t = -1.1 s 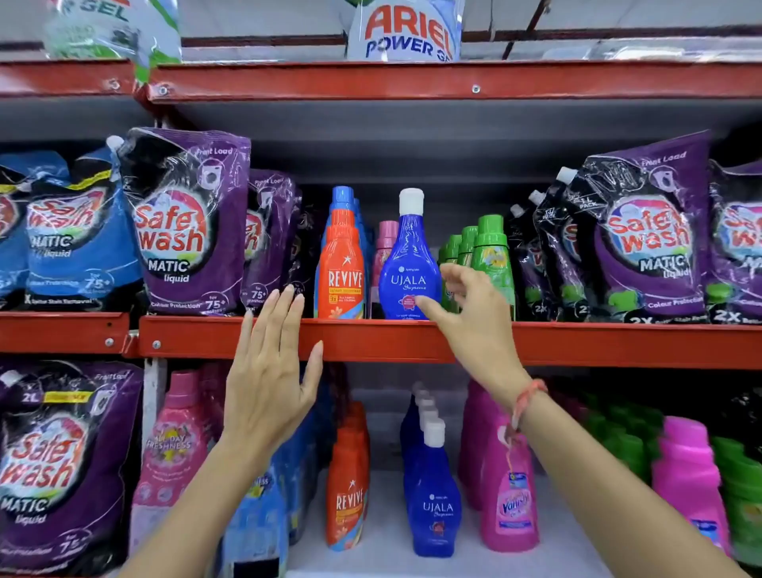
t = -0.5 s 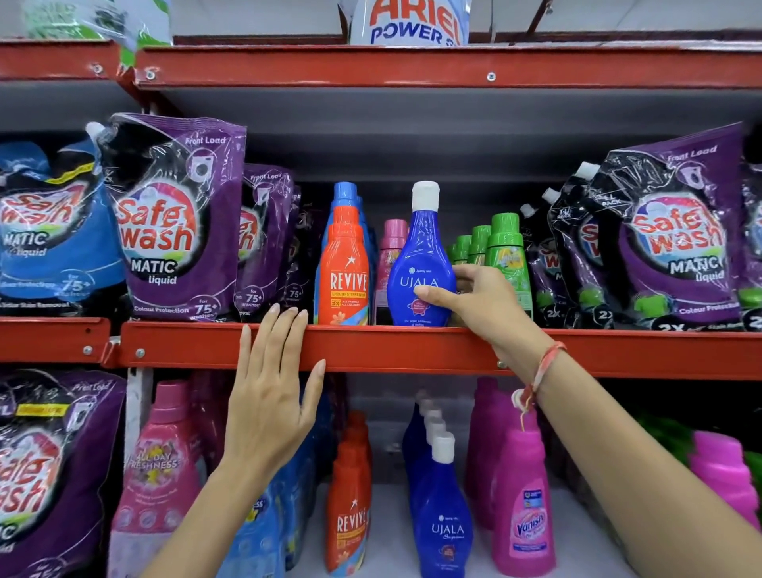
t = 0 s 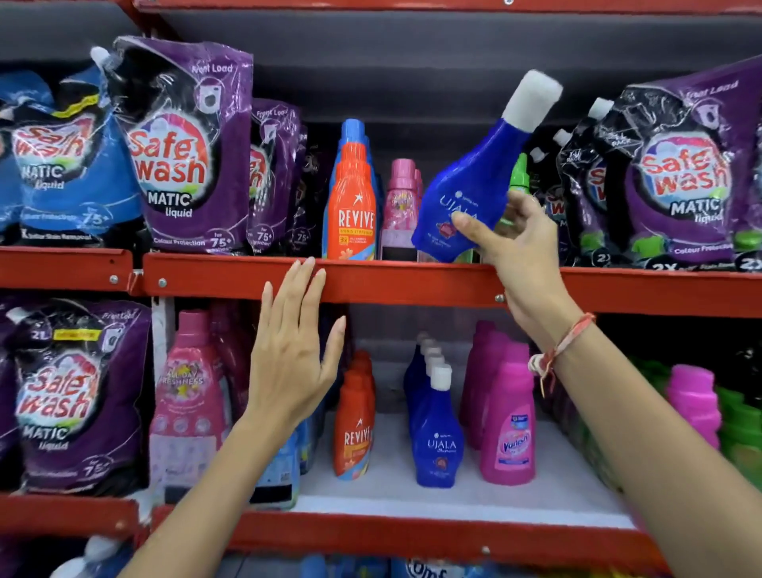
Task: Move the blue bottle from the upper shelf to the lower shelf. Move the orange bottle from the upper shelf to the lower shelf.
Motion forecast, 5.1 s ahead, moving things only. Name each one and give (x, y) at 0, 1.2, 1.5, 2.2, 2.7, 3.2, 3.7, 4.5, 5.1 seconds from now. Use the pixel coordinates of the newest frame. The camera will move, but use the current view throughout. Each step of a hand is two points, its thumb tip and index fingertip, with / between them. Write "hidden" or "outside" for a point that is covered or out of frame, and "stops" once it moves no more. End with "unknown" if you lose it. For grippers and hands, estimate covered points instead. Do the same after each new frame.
blue Ujala bottle with white cap: (479, 181) (459, 458) stops
orange Revive bottle: (352, 206) (352, 206) (352, 206) (352, 206) (353, 205) (378, 179) (414, 276) (364, 449) (356, 453)
left hand: (337, 315)/(315, 268) (343, 512)/(324, 475) (346, 520)/(325, 488) (350, 519)/(321, 505) (350, 517)/(322, 495) stops
right hand: (454, 217)/(482, 196) (454, 484)/(478, 456) (448, 483)/(473, 458) (417, 268)/(420, 256) (346, 238)/(364, 239) (359, 215)/(384, 205) (389, 317)/(411, 294) (341, 478)/(376, 450) (378, 480)/(395, 461)

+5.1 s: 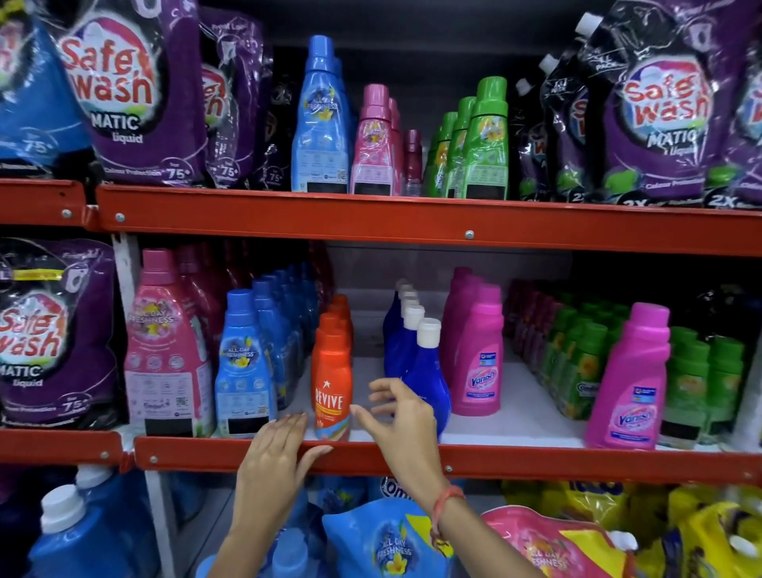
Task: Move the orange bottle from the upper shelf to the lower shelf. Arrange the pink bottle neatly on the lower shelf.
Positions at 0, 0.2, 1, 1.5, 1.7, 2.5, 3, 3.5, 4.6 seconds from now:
pink Vanish bottle: (632, 381) (632, 381) (627, 378) (503, 369) stops
left hand: (325, 439)/(298, 425) (326, 439)/(297, 425) (327, 440)/(298, 425) (329, 439)/(300, 425) (329, 439)/(300, 425) (289, 382)/(327, 395) (286, 386)/(317, 393) (391, 370)/(398, 373) (442, 386)/(462, 408)
right hand: (350, 408)/(367, 391) (439, 399)/(443, 395) (586, 401)/(656, 408) (471, 393)/(515, 386) (467, 395)/(506, 393) (353, 377)/(355, 411) (355, 385)/(338, 405) (448, 392)/(450, 376) (536, 378)/(533, 369)

